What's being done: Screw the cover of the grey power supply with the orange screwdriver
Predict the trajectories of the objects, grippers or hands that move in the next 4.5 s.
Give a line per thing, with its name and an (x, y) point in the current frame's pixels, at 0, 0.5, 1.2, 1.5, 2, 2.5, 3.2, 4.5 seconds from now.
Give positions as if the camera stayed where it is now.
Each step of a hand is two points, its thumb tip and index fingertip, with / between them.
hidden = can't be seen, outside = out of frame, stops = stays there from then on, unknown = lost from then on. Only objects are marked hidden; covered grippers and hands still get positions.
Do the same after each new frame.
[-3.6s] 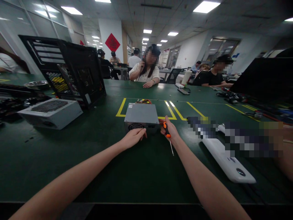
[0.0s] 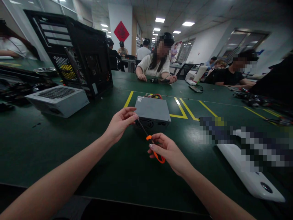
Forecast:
orange and black screwdriver: (152, 144) (145, 163) (155, 151) (156, 149) (155, 152) (157, 151) (156, 154) (158, 163)
left hand: (137, 116)/(136, 110) (145, 127)/(145, 123) (144, 126)/(143, 122) (145, 126)/(144, 122) (148, 131)/(147, 127) (149, 133)/(148, 128) (149, 133)/(148, 128) (155, 130)/(157, 125)
right hand: (150, 145)/(151, 141) (141, 159)/(141, 156) (155, 146)/(155, 144) (154, 147)/(155, 143) (152, 148)/(153, 145) (152, 148)/(154, 144) (153, 151)/(152, 146) (154, 163)/(151, 156)

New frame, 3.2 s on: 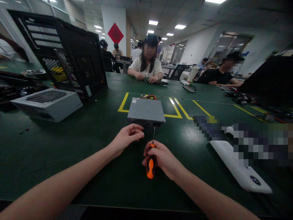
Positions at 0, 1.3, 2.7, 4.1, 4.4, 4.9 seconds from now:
orange and black screwdriver: (152, 155) (153, 164) (154, 155) (183, 160) (189, 162) (192, 163)
left hand: (144, 134)/(143, 129) (150, 130)/(152, 126) (152, 131)/(154, 128) (145, 131)/(148, 128) (151, 138)/(157, 139) (153, 143)/(153, 143)
right hand: (148, 152)/(148, 147) (149, 164)/(147, 157) (151, 154)/(149, 148) (181, 166)/(181, 153) (189, 168)/(192, 162) (195, 171)/(199, 164)

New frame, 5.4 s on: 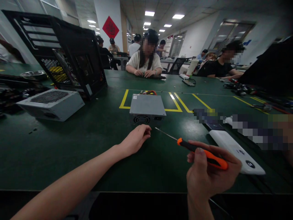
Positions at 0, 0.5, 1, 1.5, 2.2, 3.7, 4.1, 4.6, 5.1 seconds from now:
orange and black screwdriver: (193, 149) (190, 160) (182, 155) (169, 161) (163, 141) (166, 132) (164, 134) (165, 134) (166, 132)
left hand: (148, 137)/(151, 132) (150, 136)/(154, 130) (147, 136)/(154, 133) (151, 137)/(158, 136) (147, 128)/(152, 126) (143, 125)/(150, 123) stops
right hand: (197, 148)/(213, 149) (195, 161)/(201, 163) (181, 159)/(194, 155) (169, 163)/(168, 157) (164, 143)/(163, 139) (165, 140)/(162, 140) (163, 144)/(159, 145) (164, 144)/(165, 140) (167, 140)/(165, 139)

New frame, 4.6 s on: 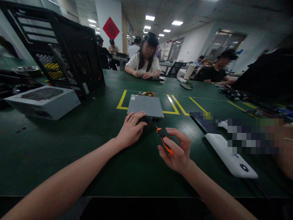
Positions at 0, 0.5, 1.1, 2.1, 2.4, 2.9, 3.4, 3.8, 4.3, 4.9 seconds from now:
left hand: (141, 127)/(147, 125) (141, 127)/(147, 125) (143, 130)/(153, 124) (146, 130)/(156, 123) (145, 130)/(156, 123) (145, 130)/(155, 122) (145, 130)/(156, 122) (145, 129)/(156, 122) (145, 129)/(156, 122) (142, 130)/(152, 123)

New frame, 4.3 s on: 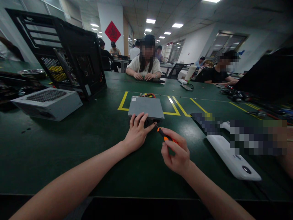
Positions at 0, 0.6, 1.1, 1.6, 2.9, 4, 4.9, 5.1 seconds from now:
orange and black screwdriver: (163, 135) (165, 136) (165, 136) (166, 136) (169, 138) (171, 142) stops
left hand: (145, 130)/(156, 123) (143, 131)/(153, 124) (142, 129)/(151, 123) (142, 128)/(152, 124) (143, 128)/(152, 123) (138, 132)/(139, 131) (136, 134)/(137, 136) (136, 134)/(137, 135)
right hand: (165, 145)/(161, 144) (165, 143)/(165, 141) (166, 143)/(162, 143) (165, 144)/(164, 143) (169, 147)/(167, 146) (171, 148)/(174, 146) stops

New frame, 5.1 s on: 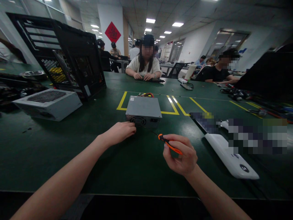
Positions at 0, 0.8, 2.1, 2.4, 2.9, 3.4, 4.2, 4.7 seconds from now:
left hand: (133, 133)/(135, 134) (143, 135)/(147, 130) (144, 135)/(150, 131) (144, 135)/(151, 129) (146, 131)/(147, 133) (147, 127)/(149, 133) (146, 126)/(151, 131) (156, 126)/(161, 124)
right hand: (167, 146)/(167, 144) (167, 149)/(170, 146) (163, 145)/(164, 143) (162, 145)/(164, 144) (167, 145)/(169, 147) (164, 149)/(165, 153) (168, 145)/(167, 152) (167, 144)/(168, 152)

